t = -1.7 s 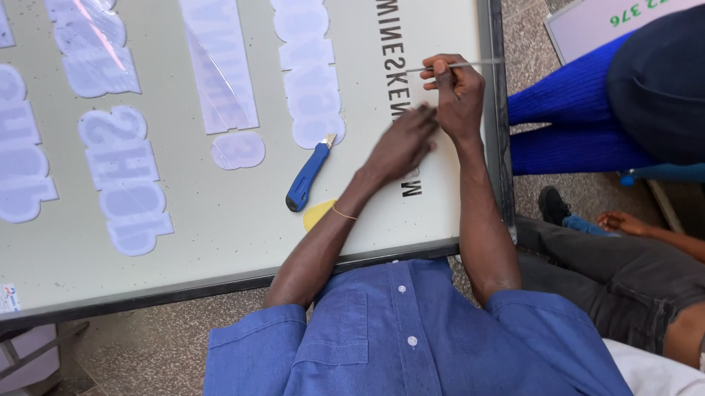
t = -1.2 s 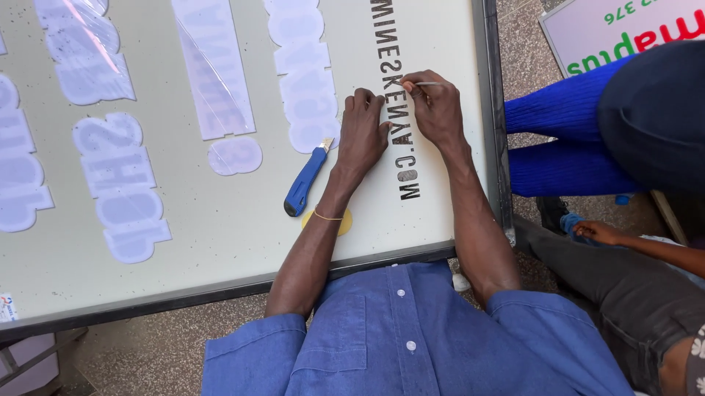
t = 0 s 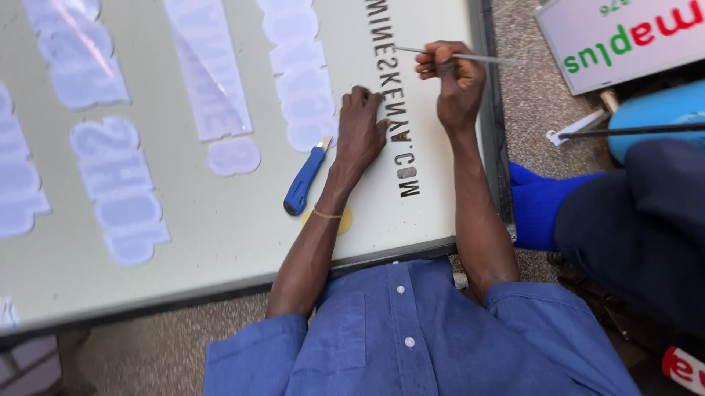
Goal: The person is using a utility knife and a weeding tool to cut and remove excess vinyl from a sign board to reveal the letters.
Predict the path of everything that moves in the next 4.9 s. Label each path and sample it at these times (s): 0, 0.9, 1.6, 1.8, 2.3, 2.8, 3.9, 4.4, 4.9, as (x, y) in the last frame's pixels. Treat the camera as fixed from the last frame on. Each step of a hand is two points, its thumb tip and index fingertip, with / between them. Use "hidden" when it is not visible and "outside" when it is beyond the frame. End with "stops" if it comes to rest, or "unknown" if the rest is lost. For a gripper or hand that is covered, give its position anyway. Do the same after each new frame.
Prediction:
thin metal weeding tool: (454, 56) (445, 69) (480, 47) (447, 55) (478, 54) (456, 47) (453, 41) (453, 49) (451, 46)
left hand: (386, 121)/(382, 100) (386, 122)/(383, 102) (387, 121)/(383, 101) (387, 122)/(383, 101) (389, 121)/(384, 102) (388, 123)/(384, 100) (387, 122)/(382, 96) (390, 123)/(383, 98) (390, 122)/(377, 84)
right hand: (442, 49)/(428, 50) (421, 55)/(408, 54) (448, 43)/(434, 49) (421, 57)/(414, 69) (447, 50)/(435, 59) (422, 53)/(414, 66) (422, 53)/(415, 73) stops

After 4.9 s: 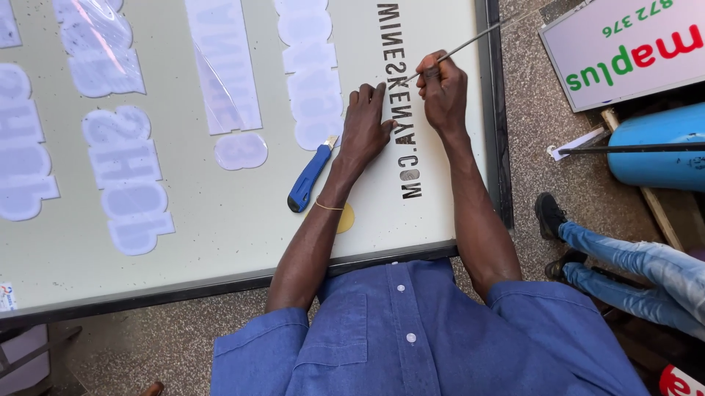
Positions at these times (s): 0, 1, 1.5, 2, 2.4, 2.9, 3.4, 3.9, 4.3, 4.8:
thin metal weeding tool: (457, 49) (498, 40) (494, 130) (506, 129) (480, 71) (407, 13) (400, 32) (367, 79) (363, 78) (369, 53)
left hand: (394, 123)/(384, 85) (399, 118)/(391, 97) (420, 124)/(398, 93) (429, 124)/(403, 105) (424, 123)/(390, 95) (431, 111)/(397, 102) (448, 74)/(422, 107) (440, 80)/(421, 110) (433, 97)/(413, 112) (431, 109)/(408, 115)
right hand: (429, 54)/(418, 74) (478, 52)/(462, 69) (475, 125)/(466, 119) (492, 126)/(477, 117) (457, 95)/(449, 87) (414, 58)/(410, 64) (416, 62)/(417, 71) (395, 93)/(396, 92) (389, 100)/(397, 97) (392, 85)/(401, 86)

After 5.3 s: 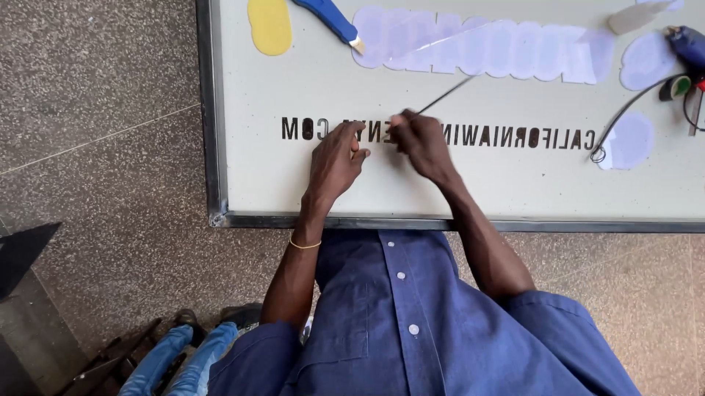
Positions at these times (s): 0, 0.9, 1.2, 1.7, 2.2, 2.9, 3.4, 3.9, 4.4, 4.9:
thin metal weeding tool: (431, 105) (417, 97) (437, 97) (431, 83) (404, 91) (412, 92) (389, 90) (384, 97) (397, 107) (410, 101)
left hand: (365, 153)/(363, 127) (357, 142)/(356, 126) (356, 145)/(355, 123) (354, 143)/(354, 122) (354, 142)/(353, 124) (356, 144)/(351, 121) (355, 145)/(348, 117) (356, 146)/(349, 116) (351, 151)/(352, 123) (350, 150)/(344, 124)
right hand: (394, 116)/(392, 140) (386, 103)/(385, 119) (392, 113)/(386, 134) (392, 100)/(386, 118) (369, 106)/(370, 124) (374, 103)/(368, 122) (363, 105)/(366, 117) (362, 115)/(363, 129) (366, 125)/(373, 147) (372, 117)/(377, 142)

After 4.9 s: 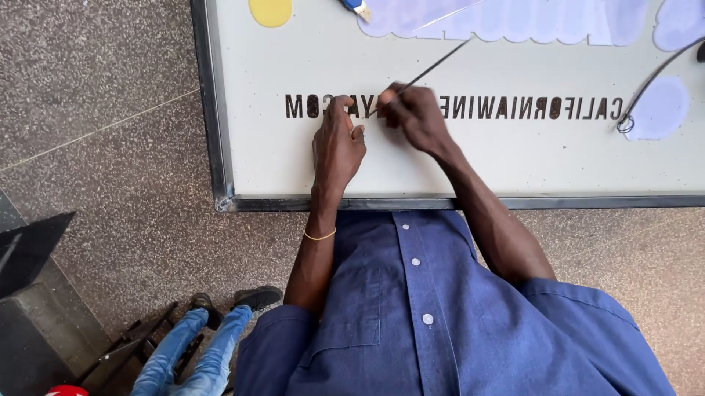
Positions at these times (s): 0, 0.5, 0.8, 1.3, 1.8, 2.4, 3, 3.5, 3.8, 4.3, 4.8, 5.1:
thin metal weeding tool: (420, 76) (343, 79) (334, 63) (368, 58) (412, 67) (392, 88) (407, 57) (393, 63) (348, 82) (355, 58) (345, 65) (317, 80)
left hand: (356, 131)/(350, 103) (360, 131)/(338, 92) (361, 131)/(334, 85) (361, 131)/(331, 83) (361, 133)/(335, 86) (360, 132)/(337, 87) (326, 128)/(322, 99) (301, 126)/(289, 100) (300, 125)/(285, 98) (293, 129)/(289, 104) stops
right hand: (380, 95)/(385, 122) (340, 96)/(363, 103) (330, 82)/(357, 88) (345, 82)/(375, 101) (371, 84)/(367, 106) (358, 101)/(360, 126) (369, 74)/(364, 96) (353, 75)/(346, 94) (310, 94)/(310, 106) (320, 76)/(326, 100) (308, 94)/(314, 115) (296, 97)/(307, 111)

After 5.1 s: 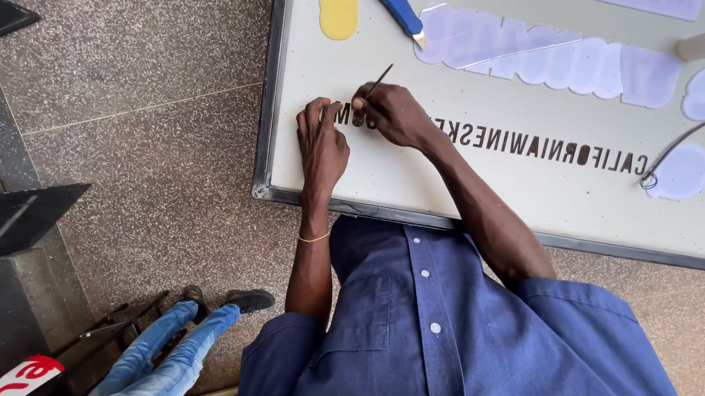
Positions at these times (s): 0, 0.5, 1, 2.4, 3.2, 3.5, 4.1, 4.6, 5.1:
thin metal weeding tool: (372, 89) (360, 94) (377, 106) (519, 111) (565, 133) (551, 127) (534, 110) (515, 121) (515, 109)
left hand: (333, 134)/(341, 111) (334, 136)/(340, 109) (338, 131)/(341, 110) (385, 131)/(378, 110) (413, 145)/(405, 96) (435, 197)/(440, 141) (409, 130)/(407, 94) (408, 130)/(409, 92) (409, 132)/(412, 97)
right hand: (351, 101)/(357, 116) (358, 111)/(355, 108) (355, 116)/(362, 131) (455, 105)/(444, 113) (491, 132)/(481, 126) (497, 137)/(482, 136) (476, 127)/(466, 132) (463, 132)/(454, 128) (461, 118)/(451, 133)

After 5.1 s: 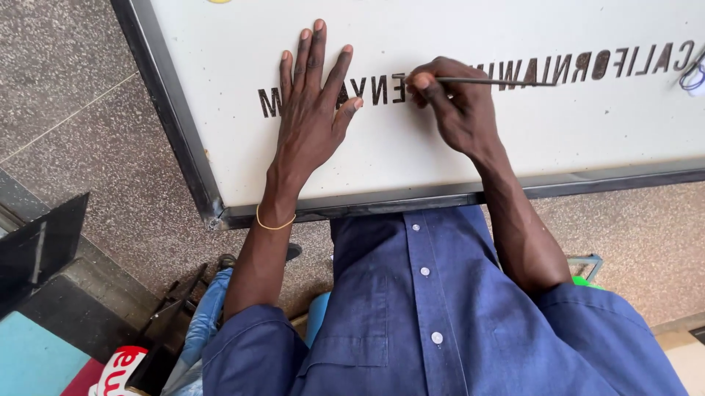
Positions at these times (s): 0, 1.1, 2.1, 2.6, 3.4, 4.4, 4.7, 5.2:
thin metal weeding tool: (479, 81) (470, 133) (577, 119) (577, 119) (577, 119) (577, 119) (577, 119) hidden
blue utility knife: hidden hidden hidden (419, 26) (385, 57) (389, 57) (427, 46) (475, 61)
left hand: (361, 95)/(351, 47) (369, 123)/(357, 81) (367, 122)/(348, 86) (377, 129)/(353, 84) (377, 133)/(358, 87) (370, 142)/(364, 96) (363, 127)/(354, 124) (386, 115)/(376, 84)
right hand: (416, 76)/(411, 91) (377, 83)/(376, 94) outside (391, 67)/(396, 39) (371, 89)/(372, 69) (368, 92)/(370, 72) (395, 79)/(396, 54) (435, 80)/(450, 60)

